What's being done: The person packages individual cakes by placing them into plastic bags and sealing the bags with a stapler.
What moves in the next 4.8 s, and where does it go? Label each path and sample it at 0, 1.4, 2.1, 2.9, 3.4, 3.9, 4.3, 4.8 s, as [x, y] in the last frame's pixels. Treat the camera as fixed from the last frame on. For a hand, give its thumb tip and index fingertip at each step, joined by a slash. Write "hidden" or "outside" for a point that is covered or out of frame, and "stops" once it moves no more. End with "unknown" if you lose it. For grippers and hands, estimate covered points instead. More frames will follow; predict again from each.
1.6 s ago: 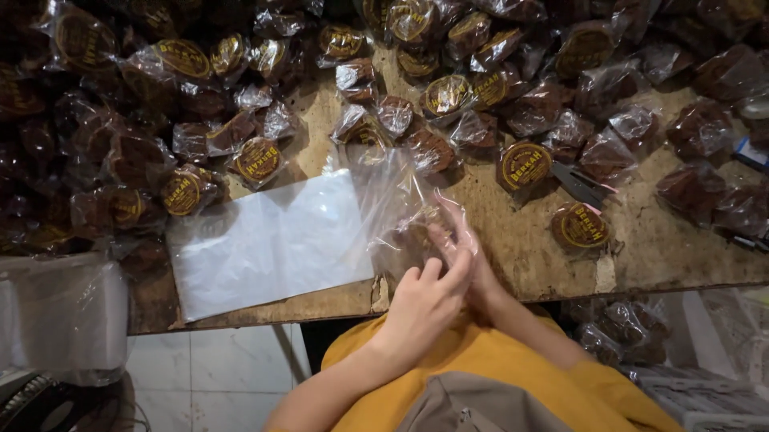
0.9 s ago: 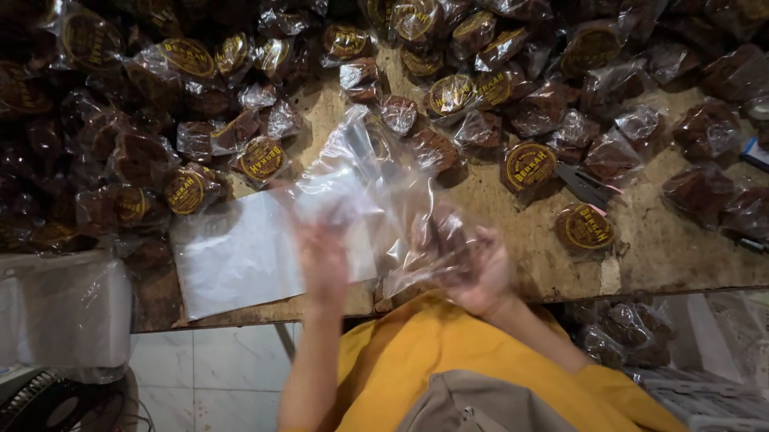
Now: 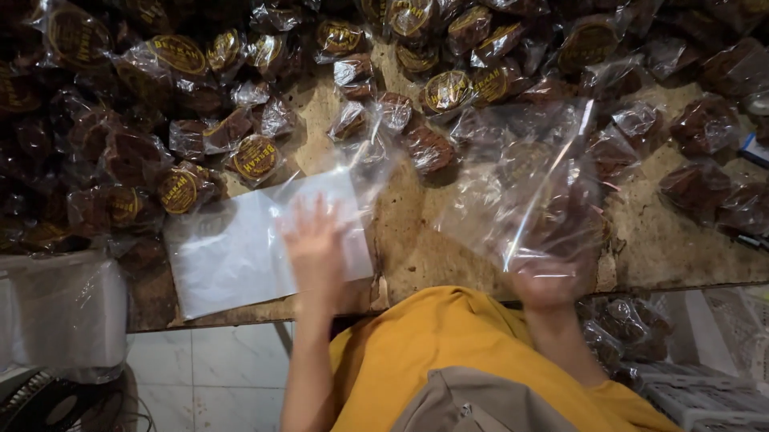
clear plastic bag: [529, 192] [409, 202] [425, 221] [413, 209] [409, 211] [419, 208] [414, 204] [409, 201]
small wrapped brown cake: [555, 210] [431, 217] [428, 223] [410, 207] [388, 214] [384, 206] [377, 195] [374, 195]
left hand: [351, 226]/[343, 201] [331, 198]/[312, 196] [360, 211]/[325, 193] [399, 221]/[369, 184] [395, 226]/[387, 195] [451, 252]/[401, 199] [458, 255]/[403, 195] [448, 259]/[396, 195]
right hand: [572, 205]/[555, 197] [425, 234]/[452, 197] [429, 228]/[454, 244] [431, 219]/[445, 185] [406, 233]/[406, 206] [405, 233]/[410, 237] [411, 260]/[406, 249] [586, 193]/[580, 187]

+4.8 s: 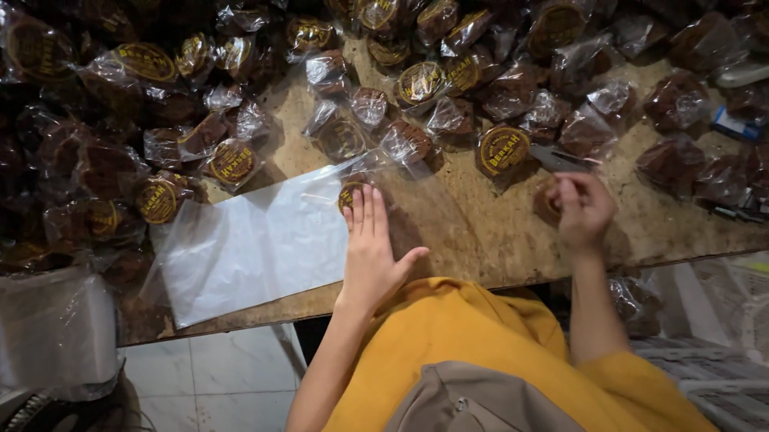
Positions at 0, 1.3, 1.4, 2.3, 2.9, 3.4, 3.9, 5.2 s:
clear plastic bag: [390, 198] [372, 212] [371, 213] [373, 214] [378, 210] [390, 210] [379, 202] [343, 190]
small wrapped brown cake: [356, 194] [360, 198] [360, 198] [356, 197] [353, 197] [343, 194] [331, 197] hidden
wrapped cake with yellow label: [503, 150] [453, 160] [461, 175] [414, 218] [411, 207] [391, 187] [380, 173] [341, 158]
left hand: [432, 253]/[377, 193] [432, 271]/[417, 212] [419, 268]/[425, 224] [410, 215]/[393, 169] [440, 252]/[434, 197] [435, 245]/[420, 184] [436, 239]/[410, 177] [392, 197]/[378, 153]
right hand: [564, 178]/[559, 173] [445, 176]/[445, 136] [468, 199]/[455, 159] [420, 237]/[444, 189] [422, 248]/[440, 214] [413, 215]/[418, 205] [420, 195]/[424, 193] [388, 201]/[395, 200]

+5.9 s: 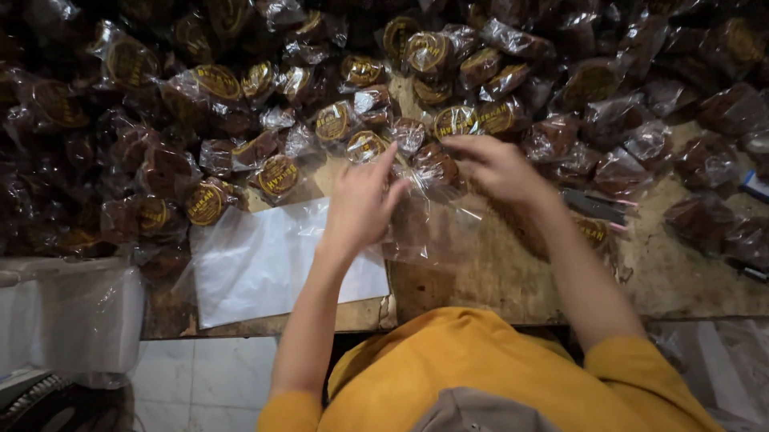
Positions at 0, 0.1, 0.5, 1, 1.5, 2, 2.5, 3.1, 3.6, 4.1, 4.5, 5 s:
clear plastic bag: [415, 218] [415, 218] [415, 218] [415, 218] [406, 218] [412, 230] [428, 244] [430, 238] [419, 223] [430, 217] [443, 218] [437, 207]
small wrapped brown cake: hidden [371, 217] [371, 217] [371, 217] [371, 217] [371, 217] [371, 217] hidden hidden [346, 185] [343, 185] [349, 194]
wrapped cake with yellow label: hidden hidden hidden [387, 178] [387, 178] [387, 178] [387, 178] [387, 175] [378, 152] [381, 145] [378, 148] [373, 156]
large wrapped cake with yellow label: [437, 168] [437, 165] [519, 162] [529, 177] [498, 231] [442, 245] [412, 210] [416, 212] [406, 196] [402, 197] [399, 198] [395, 198]
small wrapped brown cake: [408, 134] [408, 134] [427, 132] hidden hidden hidden hidden hidden hidden hidden hidden hidden
round wrapped cake with yellow label: [589, 234] [589, 234] [589, 234] [589, 234] [589, 234] [589, 234] [589, 234] [589, 234] [589, 234] [589, 234] [580, 235] [555, 157]
left hand: [410, 184]/[396, 146] [402, 158]/[406, 129] [429, 160]/[420, 120] [491, 259]/[502, 230] [467, 249]/[477, 223] [469, 273]/[491, 241] [529, 347]/[559, 320] [423, 207]/[408, 167] [413, 188]/[398, 149] [436, 189]/[412, 138] [434, 190]/[426, 147] [501, 292]/[506, 294]
right hand: [458, 168]/[442, 144] [460, 188]/[429, 167] [536, 143]/[517, 132] [493, 189]/[526, 148] [496, 235]/[487, 204] [463, 259]/[469, 236] [425, 226]/[429, 191] [424, 225]/[428, 209] [425, 211]/[433, 179] [413, 227]/[417, 224] [576, 242]/[590, 217] [537, 158]/[561, 143]

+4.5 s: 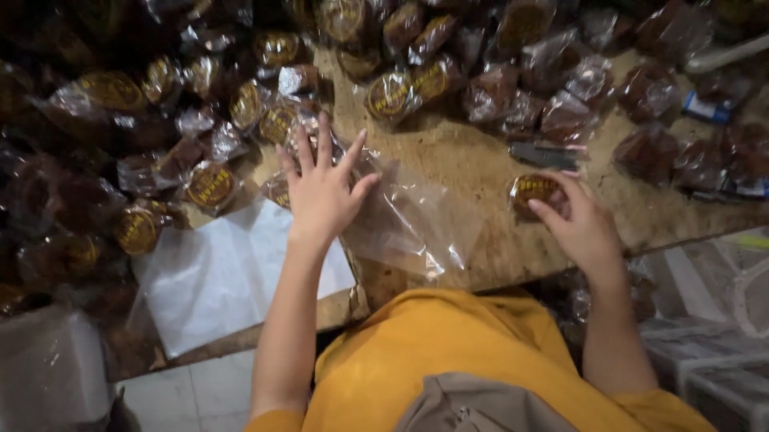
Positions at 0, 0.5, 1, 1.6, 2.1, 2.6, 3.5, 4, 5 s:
clear plastic bag: [384, 210] [365, 206] [352, 212] [358, 205] [359, 216] [349, 225] [374, 209] [374, 200] [358, 187]
small wrapped brown cake: [280, 190] [292, 201] stops
round wrapped cake with yellow label: [536, 196] [499, 121] [467, 139] [512, 292] [432, 238] [389, 223] [395, 194] [387, 177] hidden
wrapped brown cake: [490, 94] [490, 94] [460, 155] hidden hidden hidden hidden hidden hidden
wrapped cake with yellow label: [433, 79] [433, 79] [433, 79] [433, 79] [433, 79] [433, 79] [433, 79] [433, 79] [467, 101]
left hand: [379, 177]/[364, 132] [461, 272]/[466, 273] [438, 283]/[440, 283] [427, 269]/[458, 235] [444, 279]/[457, 248] [473, 309]/[510, 296] [434, 265]/[389, 200] [435, 257]/[397, 195] [393, 112]/[389, 81]
right hand: [531, 205]/[543, 176] [478, 126]/[501, 105] [468, 181]/[452, 130] [508, 283]/[480, 281] [469, 251]/[452, 241] [376, 229]/[393, 194] [414, 257]/[431, 237] [421, 198]/[426, 187] [474, 101]/[473, 89]

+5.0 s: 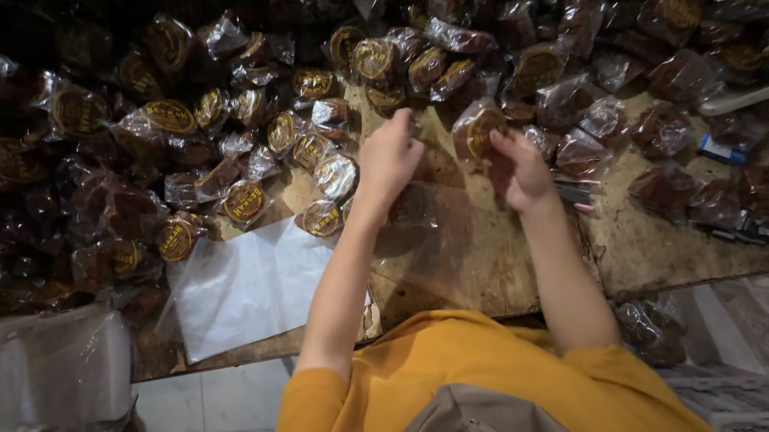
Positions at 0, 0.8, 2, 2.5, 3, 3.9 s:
clear plastic bag: [379, 210] [394, 219] [403, 231] [388, 232] [385, 225] [381, 213]
wrapped cake with yellow label: [483, 136] [556, 247] [439, 255] [411, 260] [407, 253] [387, 243]
left hand: [414, 143]/[411, 115] [470, 270]/[472, 261] [470, 320]/[463, 320] [462, 313]/[421, 253] [481, 319]/[428, 255] [454, 293]/[391, 244]
right hand: [490, 136]/[489, 125] [557, 264]/[560, 228] [438, 266]/[458, 260] [435, 271]/[440, 280] [451, 274]/[455, 265] [436, 263]/[410, 249]

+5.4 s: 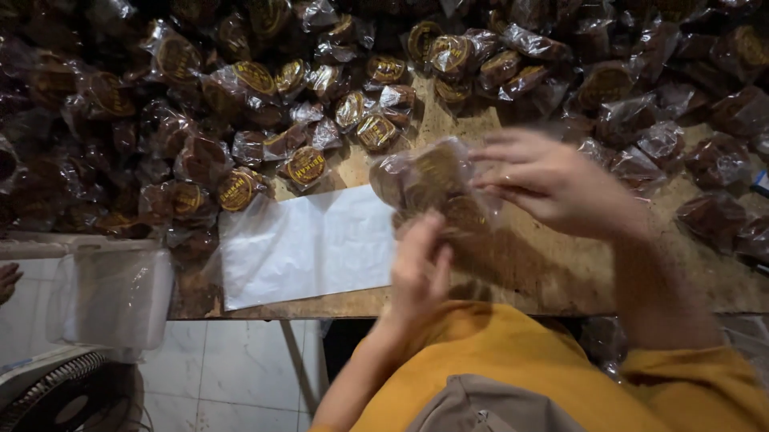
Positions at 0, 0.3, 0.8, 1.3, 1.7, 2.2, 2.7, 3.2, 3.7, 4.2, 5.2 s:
clear plastic bag: [439, 192] [454, 184] [435, 186] [443, 190] [453, 176] [421, 155] [435, 138] [438, 156] [449, 137] [463, 156] [447, 154]
left hand: [443, 247]/[435, 220] [445, 230]/[426, 179] [453, 236]/[424, 186] [447, 227]/[423, 169] [444, 199]/[433, 163] [395, 69]/[401, 74] [428, 123]/[427, 126] [422, 130]/[432, 149] [438, 136]/[427, 143] [445, 159]/[448, 130] [422, 142]/[435, 130]
right hand: [489, 192]/[470, 185] [720, 225]/[673, 224] [459, 225]/[463, 183] [546, 181]/[532, 123] [529, 132]/[530, 133] [437, 192]/[431, 147] [451, 123]/[439, 85] [453, 148]/[440, 130] [458, 122]/[472, 90] [460, 171]/[462, 136] [464, 156]/[467, 147]

